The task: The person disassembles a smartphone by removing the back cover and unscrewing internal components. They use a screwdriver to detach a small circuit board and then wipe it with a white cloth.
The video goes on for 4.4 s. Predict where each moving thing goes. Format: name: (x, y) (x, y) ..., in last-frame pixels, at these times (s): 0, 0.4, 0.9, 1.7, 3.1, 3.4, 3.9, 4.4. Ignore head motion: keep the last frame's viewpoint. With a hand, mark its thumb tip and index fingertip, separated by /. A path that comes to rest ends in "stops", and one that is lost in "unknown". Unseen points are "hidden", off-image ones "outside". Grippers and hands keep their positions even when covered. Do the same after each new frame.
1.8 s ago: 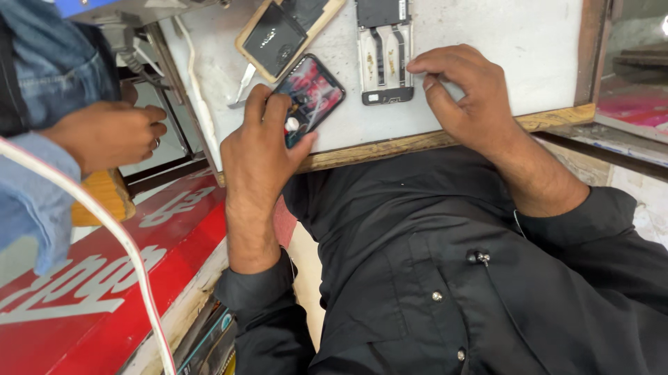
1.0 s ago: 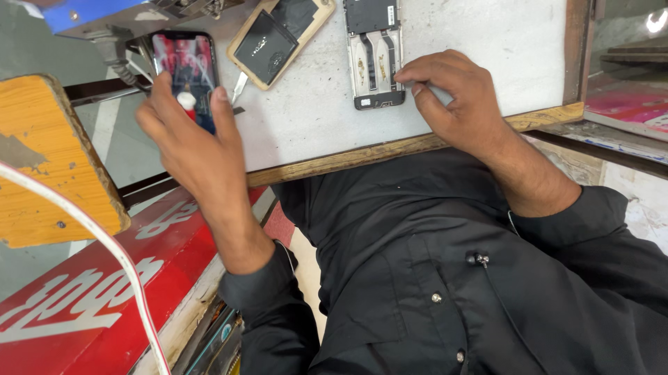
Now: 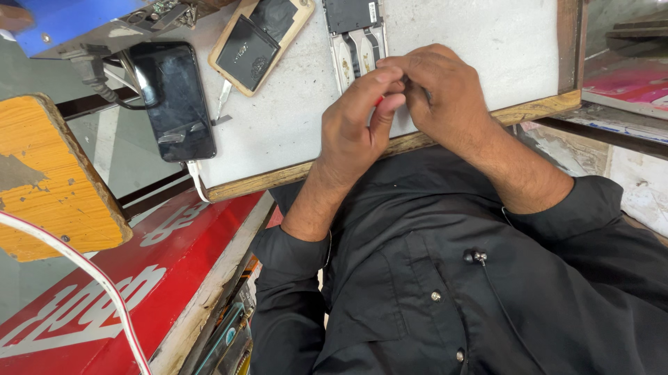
red-handled screwdriver: (379, 101) (374, 104) (403, 107) hidden hidden hidden hidden (283, 102)
left hand: (404, 97)/(386, 77) (413, 104)/(396, 88) (417, 112)/(418, 107) (404, 107)/(426, 86) (390, 96)/(419, 72) (410, 98)/(404, 69) (405, 102)/(392, 68) (286, 109)/(271, 112)
right hand: (408, 74)/(383, 63) (407, 74)/(385, 60) (396, 90)/(385, 60) (403, 84)/(385, 60) (408, 92)/(390, 74) (412, 94)/(392, 71) (416, 90)/(386, 70) (403, 89)/(383, 71)

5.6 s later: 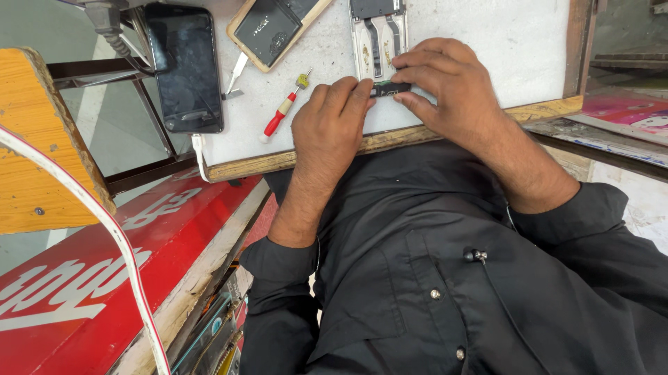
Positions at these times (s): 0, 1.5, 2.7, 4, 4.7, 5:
opened smartphone chassis: (379, 31) (376, 29) (372, 43) (382, 46) stops
small black plastic cover: (389, 90) (306, 62) stops
left hand: (374, 104)/(365, 80) (408, 89)/(396, 47) (358, 120)/(348, 84) (379, 115)/(377, 92) (376, 111)/(380, 89) (375, 109)/(379, 89)
right hand: (396, 100)/(398, 80) (418, 184)/(404, 162) (347, 185)/(340, 172) (340, 180)/(335, 171) (364, 193)/(354, 177) (406, 138)/(396, 126)

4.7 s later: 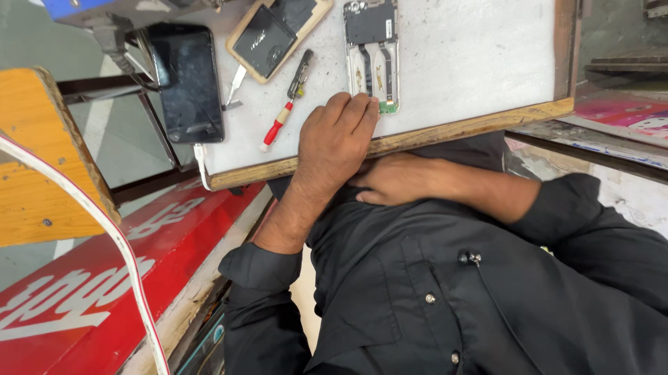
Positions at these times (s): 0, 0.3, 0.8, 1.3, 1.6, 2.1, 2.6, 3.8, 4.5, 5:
small green circuit board: (385, 107) (385, 107) (375, 102) (379, 112) (378, 111) (380, 110) (382, 110) (378, 99) (436, 48) (432, 55)
left hand: (369, 120)/(373, 99) (368, 119)/(372, 99) (367, 104)/(367, 84) (369, 125)/(368, 108) (370, 122)/(367, 110) (371, 118)/(369, 109) (373, 118)/(369, 111) (366, 104)/(366, 90) (381, 67)/(376, 47) (381, 195)/(384, 179)
right hand: (362, 201)/(352, 185) (399, 146)/(389, 135) (392, 106)/(390, 95) (397, 101)/(393, 91) (396, 109)/(395, 99) (397, 107)/(395, 97) (398, 103)/(394, 92) (399, 95)/(388, 69) (430, 48)/(415, 27) (428, 53)/(410, 36)

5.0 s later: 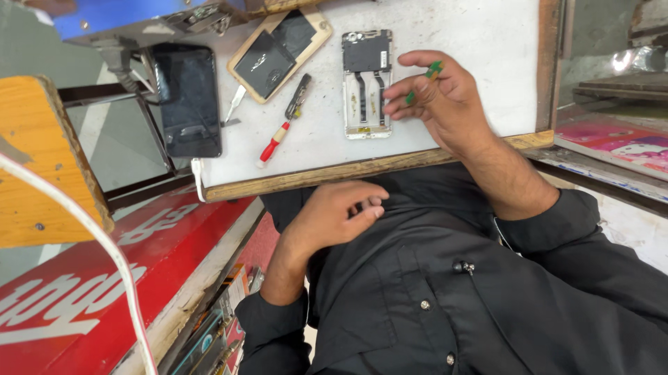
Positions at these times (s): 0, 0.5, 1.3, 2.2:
black smartphone: (188, 100) (188, 100) (188, 100) (210, 97)
left hand: (373, 210)/(376, 195) (323, 180)/(321, 162) (229, 173)/(202, 155) (196, 125)/(182, 116)
right hand: (420, 80)/(404, 61) (423, 71)/(408, 40) stops

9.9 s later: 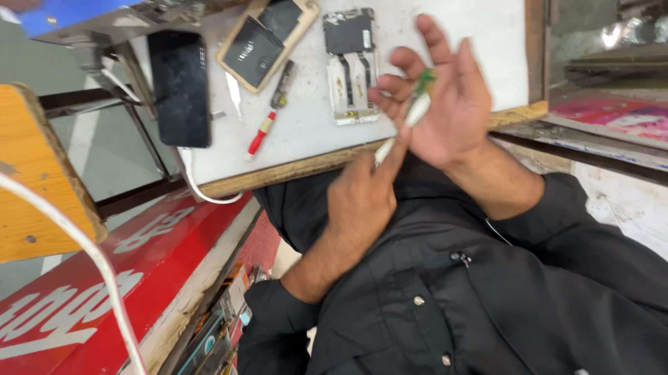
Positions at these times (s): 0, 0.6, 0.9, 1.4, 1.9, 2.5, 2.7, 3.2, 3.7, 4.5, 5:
small green circuit board: (424, 86) (420, 84) (425, 85) (416, 106) (433, 106) (429, 108) (420, 116) (424, 109) (428, 102) (432, 97) (435, 93)
white toothbrush: (395, 142) (388, 137) (388, 140) (375, 127) (390, 137) (398, 137) (396, 134) (395, 145) (397, 144) (398, 135) (394, 147)
left hand: (379, 167)/(404, 127) (379, 162)/(399, 120) (382, 163)/(402, 120) (391, 149)/(376, 124) (382, 162)/(392, 123) (388, 164)/(407, 127) (386, 165)/(404, 130) (389, 169)/(405, 131) (389, 170)/(406, 132) (390, 166)/(408, 128) (391, 173)/(393, 139)
right hand: (470, 40)/(422, 30) (464, 40)/(416, 18) (473, 42)/(428, 18) (434, 68)/(419, 26) (473, 44)/(428, 33) (439, 55)/(406, 38) (440, 53)/(397, 43) (444, 52)/(388, 63) (458, 47)/(396, 75) (461, 41)/(395, 70) (489, 17)/(434, 38)

